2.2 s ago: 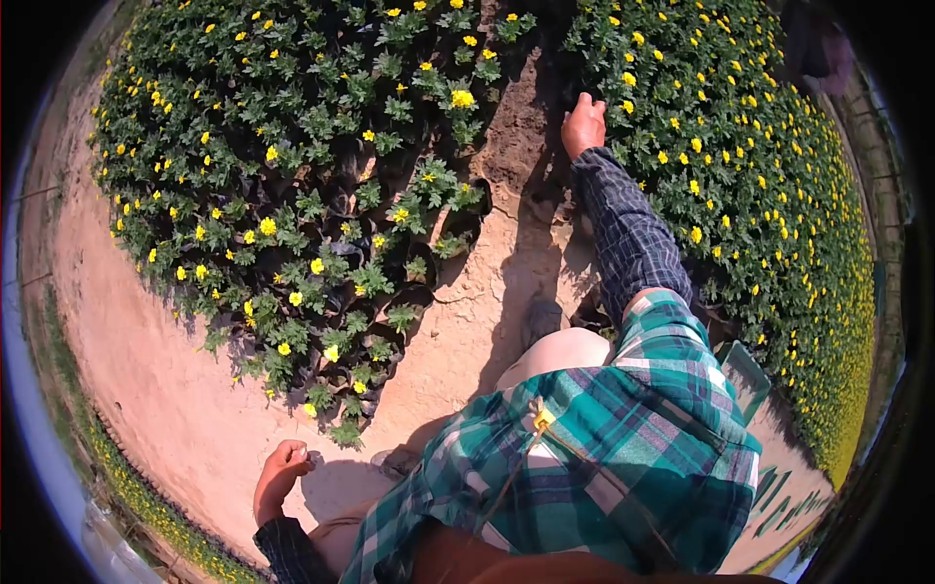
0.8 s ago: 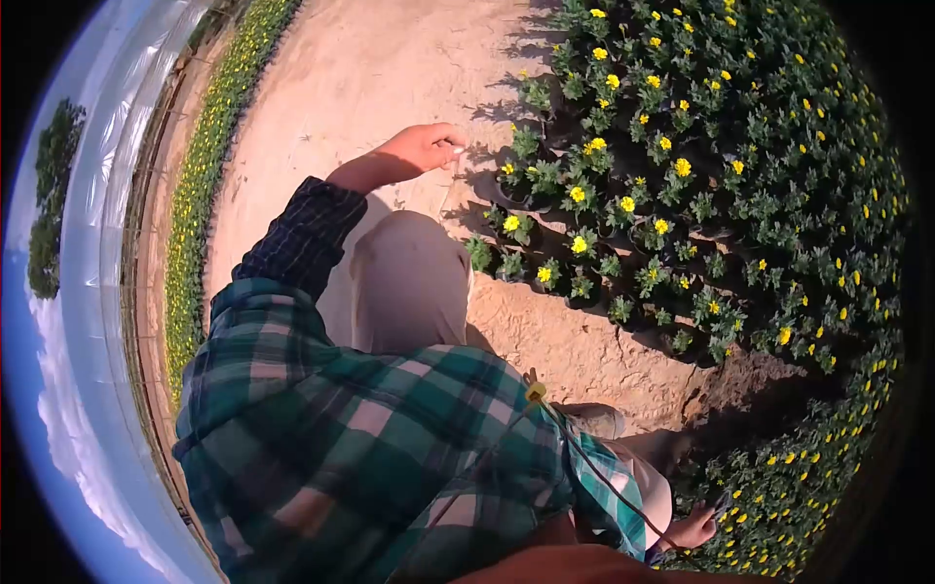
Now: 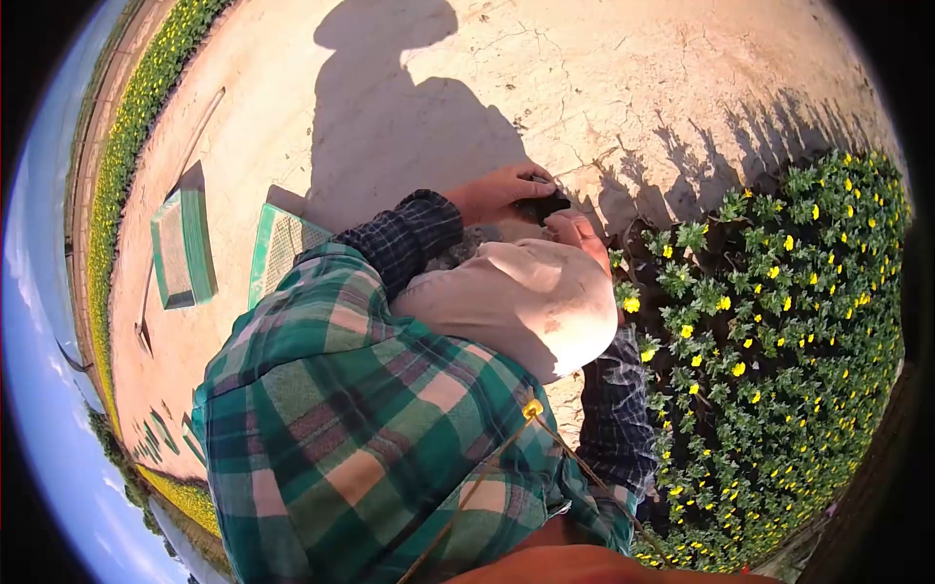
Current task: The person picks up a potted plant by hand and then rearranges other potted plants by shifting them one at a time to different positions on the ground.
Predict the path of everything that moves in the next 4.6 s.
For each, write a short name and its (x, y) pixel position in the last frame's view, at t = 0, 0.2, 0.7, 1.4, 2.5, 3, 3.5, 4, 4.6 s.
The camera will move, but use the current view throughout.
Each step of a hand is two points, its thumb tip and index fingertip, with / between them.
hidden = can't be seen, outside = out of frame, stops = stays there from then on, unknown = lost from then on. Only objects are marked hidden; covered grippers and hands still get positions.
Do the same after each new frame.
empty black plastic pot: (544, 204) (418, 173) hidden hidden hidden hidden hidden hidden hidden
potted marigold with a small bloom: hidden hidden hidden hidden (655, 545) (655, 545) (645, 514) (637, 495) (637, 495)
left hand: (548, 185)/(554, 184) (422, 161)/(422, 158) (365, 252)/(364, 258) (544, 97)/(532, 93) (618, 314)/(622, 303) (606, 301)/(610, 290) (611, 317)/(614, 308) (608, 308)/(612, 299) (600, 313)/(604, 303)
right hand: (552, 248)/(548, 231) (640, 291)/(643, 281) (724, 372)/(728, 364) (609, 504)/(606, 506) (617, 495)/(626, 492) (626, 521)/(620, 524) (605, 475)/(615, 475) (628, 512)/(631, 521) (635, 514)/(641, 516)

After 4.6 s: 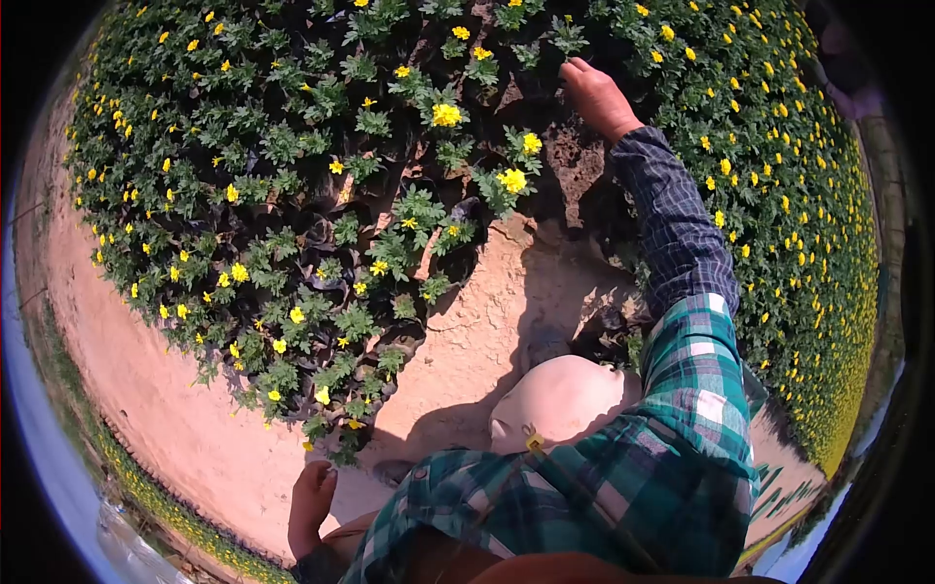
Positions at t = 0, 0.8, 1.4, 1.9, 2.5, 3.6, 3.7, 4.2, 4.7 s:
small leafy potted plant: (561, 47) (563, 70) (563, 70) (563, 70) hidden hidden hidden hidden hidden
left hand: (331, 477)/(327, 468) (329, 481)/(329, 477) (330, 468)/(325, 457) (317, 480)/(306, 462) (242, 439)/(245, 439) (264, 365)/(269, 366) (268, 364)/(269, 364) (248, 371)/(261, 375) (267, 375)/(262, 373)
right hand: (572, 88)/(567, 77) (597, 44)/(597, 38) (591, 103)/(588, 90) (536, 253)/(545, 242) (490, 326)/(499, 316) (531, 393)/(542, 389) (542, 411)/(549, 407) (457, 387)/(458, 378) (265, 223)/(273, 211)

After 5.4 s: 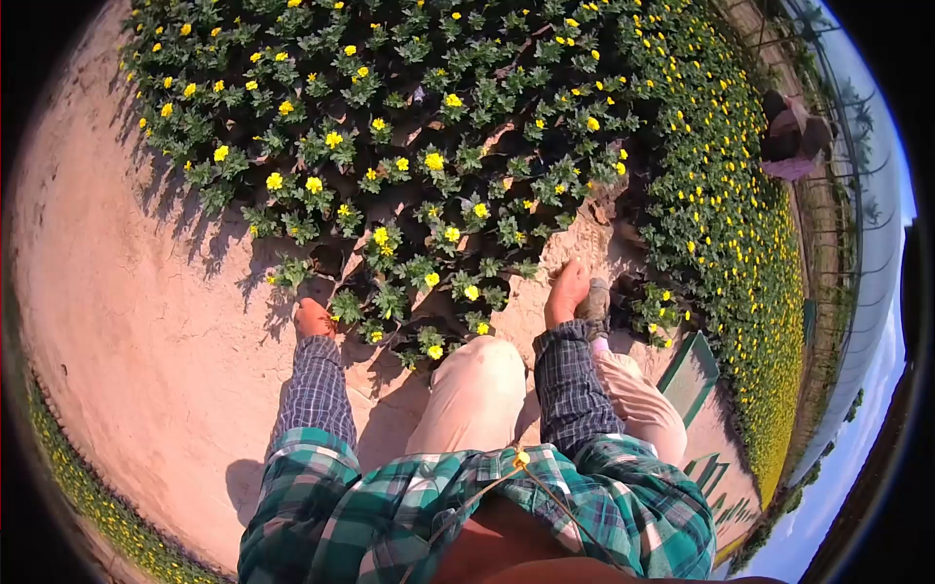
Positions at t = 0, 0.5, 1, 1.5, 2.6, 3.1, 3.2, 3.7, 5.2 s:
yellow marigold in a black pot: hidden (653, 313) (653, 313) (653, 313) (443, 351) (439, 338) stops
budding marigold in a black pot: hidden hidden hidden hidden (646, 316) (636, 297) (629, 294) (524, 349) (524, 327)
slender potted yellow marigold: hidden hidden hidden hidden hidden hidden hidden (657, 322) (654, 295)
left hand: (305, 298)/(316, 306) (315, 296)/(311, 301) (306, 291)/(302, 295) (305, 296)/(302, 301) (313, 342)/(306, 341) (314, 344)/(313, 346) (319, 346)/(316, 347) (314, 341)/(309, 351) (315, 347)/(311, 354)
right hand: (570, 255)/(558, 264) (512, 358)/(532, 357) (512, 356)/(533, 350) (575, 336)/(584, 333) (502, 385)/(499, 378) (624, 294)/(628, 291) (616, 292)/(619, 290) (535, 349)/(532, 344) (641, 300)/(651, 294)

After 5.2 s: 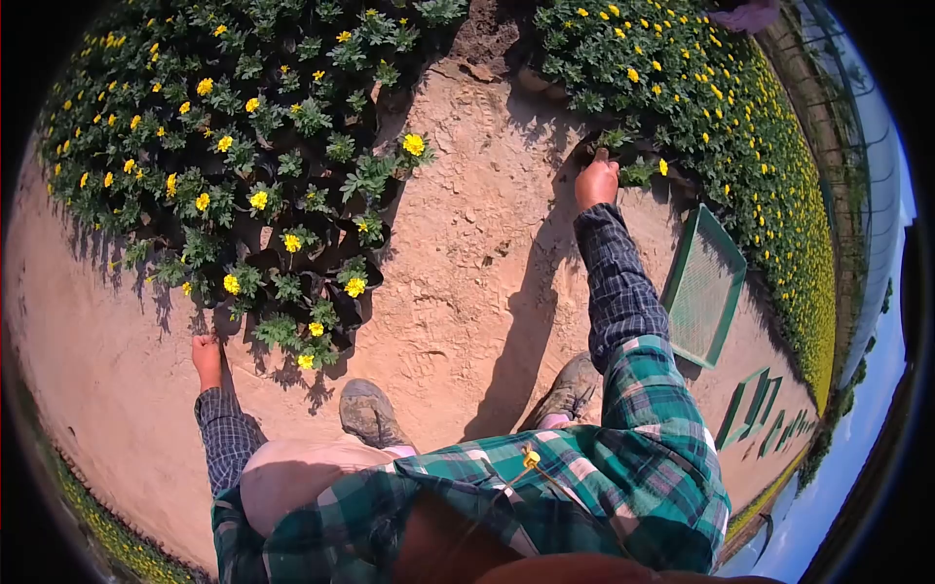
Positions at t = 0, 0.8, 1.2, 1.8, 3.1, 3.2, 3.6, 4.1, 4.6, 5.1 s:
slender potted yellow marigold: (602, 149) (453, 85) stops
short potted yellow marigold: (643, 171) (643, 171) (610, 137) (486, 159) (378, 332) stops
flowerless plant in a black pot: hidden hidden hidden hidden (558, 85) (557, 85) (557, 85) (512, 135) (425, 253) (419, 269)
left hand: (211, 334)/(207, 342) (212, 337)/(207, 344) (214, 339)/(205, 344) (218, 333)/(209, 339) (229, 326)/(227, 323) (227, 328)/(226, 329) (223, 334)/(223, 331) (226, 326)/(225, 325) (233, 316)/(227, 314) (236, 313)/(229, 315)
right hand: (588, 166)/(601, 154) (558, 144)/(569, 124) (573, 128)/(572, 109) (506, 174)/(513, 171) (560, 105)/(573, 91) (560, 102)/(571, 94) (565, 97)/(569, 96) (527, 156)/(533, 153) (445, 293)/(435, 287) (432, 259)/(399, 233)

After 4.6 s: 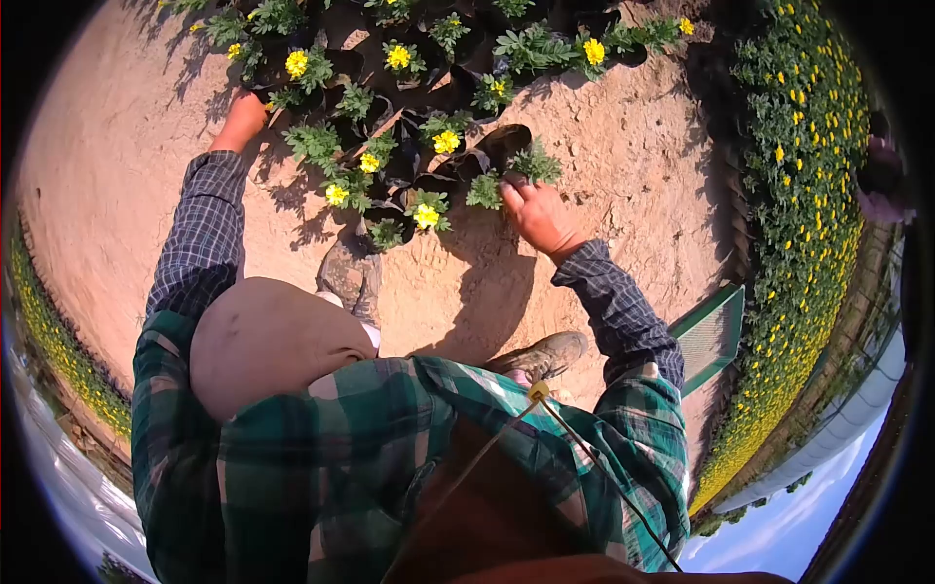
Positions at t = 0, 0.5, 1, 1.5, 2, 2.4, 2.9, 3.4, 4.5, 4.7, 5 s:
flowerless plant in a black pot: (516, 155) (505, 167) (528, 140) (513, 148) (513, 148) (513, 148) (513, 148) (513, 148) hidden hidden hidden
pair of small potted marigolds: hidden hidden hidden hidden (735, 76) (703, 94) (610, 101) stops
left hand: (262, 109)/(257, 105) (267, 108)/(258, 107) (264, 107)/(258, 100) (252, 111)/(254, 107) (247, 120)/(251, 114) (243, 123)/(246, 118) (254, 111)/(257, 110) (242, 125)/(244, 122) (282, 107)/(279, 99) (280, 101)/(274, 92) (276, 114)/(274, 105)
right hand: (512, 205)/(507, 193) (523, 165)/(513, 121) (517, 150)/(535, 104) (647, 134)/(653, 121) (721, 90)/(729, 84) (685, 114)/(691, 113) (648, 134)/(649, 122) (726, 112)/(737, 118) (764, 239)/(765, 242) (809, 293)/(804, 300) (799, 196)/(794, 201)

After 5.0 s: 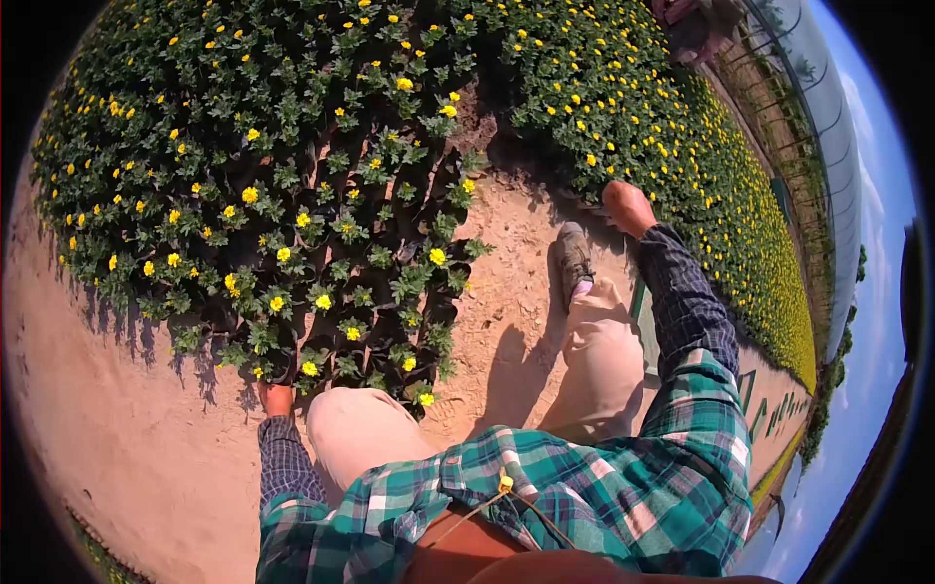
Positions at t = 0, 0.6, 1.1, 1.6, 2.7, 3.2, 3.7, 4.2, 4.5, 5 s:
pair of potted marigolds with one bloom: hidden (517, 135) (508, 161) (453, 106) stops
potted marigold with a round bloom: hidden hidden hidden hidden (516, 54) (510, 60) (483, 91) stops
potted marigold with a ragged bloom: hidden hidden hidden hidden hidden (499, 132) (499, 132) (492, 135) (496, 183) (495, 186)
left hand: (282, 382)/(275, 376) (392, 359)/(380, 349) (478, 339)/(456, 325) (471, 340)/(455, 329) (481, 322)/(465, 313) (484, 326)/(466, 316) (497, 319)/(477, 308) (508, 329)/(487, 319) stops
right hand: (608, 196)/(609, 198) (516, 132)/(521, 139) (512, 177)/(517, 179) (517, 146)/(516, 142) (478, 113)/(478, 113) (503, 86)/(505, 78) (500, 97)/(497, 92) (502, 138)/(498, 138) (506, 167)/(499, 164) (535, 139)/(544, 139)

